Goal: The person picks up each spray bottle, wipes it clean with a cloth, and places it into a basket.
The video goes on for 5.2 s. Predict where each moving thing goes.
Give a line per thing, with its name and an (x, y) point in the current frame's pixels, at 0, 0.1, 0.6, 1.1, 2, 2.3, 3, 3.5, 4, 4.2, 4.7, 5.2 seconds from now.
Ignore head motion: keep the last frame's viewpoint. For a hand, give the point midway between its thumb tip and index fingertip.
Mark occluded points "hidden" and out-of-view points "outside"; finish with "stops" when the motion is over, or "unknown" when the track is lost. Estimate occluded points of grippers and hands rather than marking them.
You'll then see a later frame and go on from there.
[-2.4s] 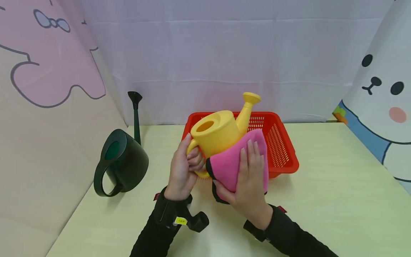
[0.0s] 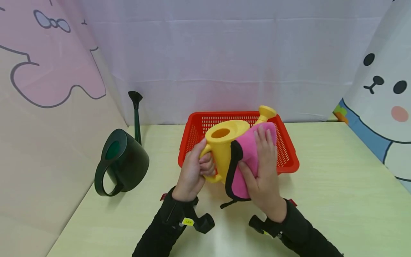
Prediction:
yellow watering can: (228, 146) (228, 144) (234, 140) (230, 151) (235, 138) (229, 151) (232, 144) (221, 145) (224, 142) (223, 142) stops
pink cloth with black trim: (250, 160) (249, 161) (245, 165) (253, 163) (249, 165) (252, 163) (243, 167) (243, 164) (238, 167) (238, 167) (240, 165) (237, 170)
left hand: (203, 151) (205, 151) (215, 149) (207, 154) (211, 156) (207, 155) (211, 152) (197, 151) (198, 147) (198, 147) (192, 149) (192, 148)
right hand: (247, 147) (241, 153) (225, 167) (249, 145) (235, 157) (250, 143) (223, 168) (240, 153) (219, 169) (219, 169) (240, 152) (220, 171)

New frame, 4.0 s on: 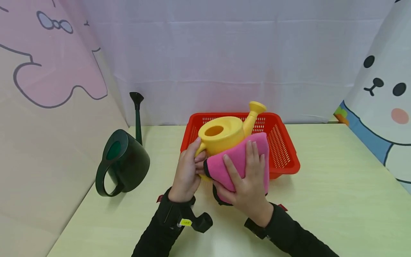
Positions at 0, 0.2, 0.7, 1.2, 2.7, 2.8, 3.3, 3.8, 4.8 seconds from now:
yellow watering can: (225, 143) (224, 143) (220, 143) (221, 142) (224, 141) (224, 141) (224, 143) (224, 138) (222, 125)
pink cloth with black trim: (239, 167) (239, 167) (241, 165) (238, 170) (240, 165) (241, 165) (245, 164) (238, 161) (237, 150)
left hand: (199, 148) (200, 147) (193, 149) (194, 148) (200, 147) (200, 148) (202, 151) (206, 145) (200, 138)
right hand: (220, 169) (220, 169) (242, 152) (221, 171) (227, 163) (230, 159) (238, 152) (220, 160) (228, 140)

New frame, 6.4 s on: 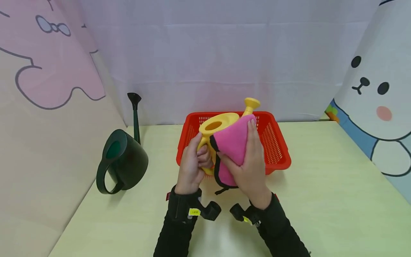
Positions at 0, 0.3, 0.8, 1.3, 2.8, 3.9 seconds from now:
yellow watering can: (220, 127) (220, 140) (217, 128) (216, 134) (220, 130) (212, 130)
right hand: (234, 135) (245, 130) (226, 143) (232, 140) (226, 139) (218, 148)

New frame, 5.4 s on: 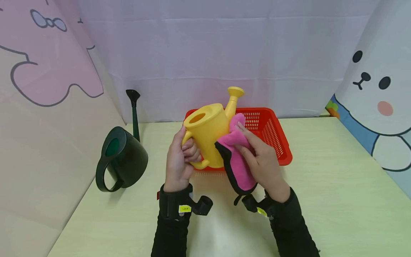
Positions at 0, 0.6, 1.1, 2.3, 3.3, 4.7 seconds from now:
yellow watering can: (211, 133) (218, 131) (217, 132) (217, 128) (223, 138) (221, 134)
pink cloth with black trim: (236, 153) (238, 149) (239, 149) (239, 148) (245, 151) (241, 144)
left hand: (184, 138) (194, 139) (201, 136) (203, 135) (202, 143) (198, 140)
right hand: (236, 136) (238, 133) (227, 144) (221, 147) (254, 127) (232, 141)

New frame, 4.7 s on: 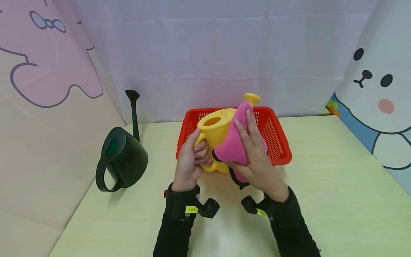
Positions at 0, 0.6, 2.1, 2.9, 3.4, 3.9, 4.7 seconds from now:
yellow watering can: (219, 134) (221, 137) (217, 133) (211, 126) (209, 121) (215, 129) (215, 126)
pink cloth with black trim: (240, 144) (248, 141) (238, 146) (231, 142) (228, 141) (235, 145) (234, 144)
left hand: (196, 140) (199, 141) (198, 141) (194, 133) (197, 131) (195, 140) (197, 135)
right hand: (230, 141) (246, 129) (233, 132) (211, 147) (203, 157) (229, 134) (219, 142)

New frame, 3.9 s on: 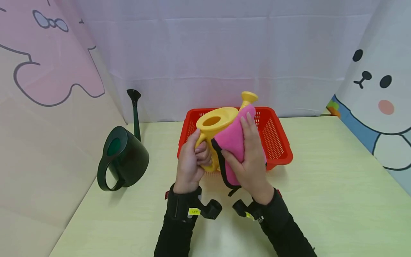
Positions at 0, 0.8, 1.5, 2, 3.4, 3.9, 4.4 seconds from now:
pink cloth with black trim: (238, 146) (237, 144) (236, 143) (242, 147) (239, 144) (239, 146) (248, 144)
left hand: (198, 140) (200, 135) (199, 136) (200, 141) (205, 134) (197, 140) (188, 136)
right hand: (231, 135) (221, 142) (219, 144) (242, 127) (227, 137) (239, 130) (252, 129)

